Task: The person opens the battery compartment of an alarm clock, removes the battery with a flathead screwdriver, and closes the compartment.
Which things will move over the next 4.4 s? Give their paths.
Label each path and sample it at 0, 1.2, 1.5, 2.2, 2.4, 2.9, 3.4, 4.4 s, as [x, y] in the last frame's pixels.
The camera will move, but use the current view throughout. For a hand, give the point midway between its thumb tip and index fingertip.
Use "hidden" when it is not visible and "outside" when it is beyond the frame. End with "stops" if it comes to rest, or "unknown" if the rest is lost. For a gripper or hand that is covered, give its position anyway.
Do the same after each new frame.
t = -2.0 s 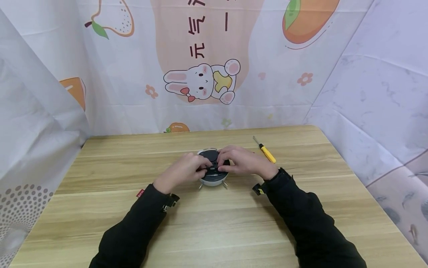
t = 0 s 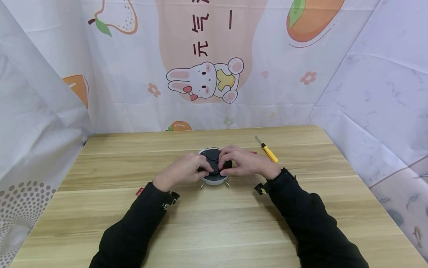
right hand: [225, 174] [226, 172] [226, 173] [227, 179] [227, 179] [226, 179] [225, 176] [231, 162]

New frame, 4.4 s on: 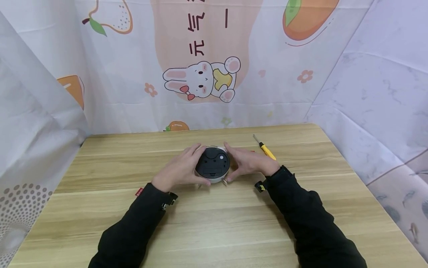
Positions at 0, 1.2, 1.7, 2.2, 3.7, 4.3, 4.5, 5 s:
black battery compartment cover: [213, 173] [212, 173] [213, 174] [212, 174] [202, 168] hidden hidden hidden
right hand: [228, 161] [226, 164] [225, 164] [226, 155] [222, 146] [219, 148] [219, 150] [216, 163]

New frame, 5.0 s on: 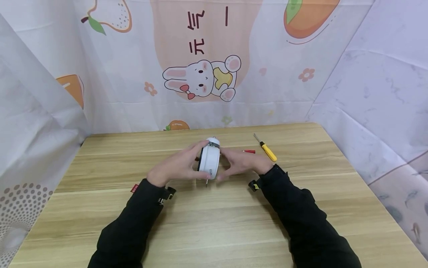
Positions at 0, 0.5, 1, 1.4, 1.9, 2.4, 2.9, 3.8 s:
left hand: [214, 160] [216, 160] [216, 157] [211, 157] [207, 156] [206, 156] [205, 157] [205, 164]

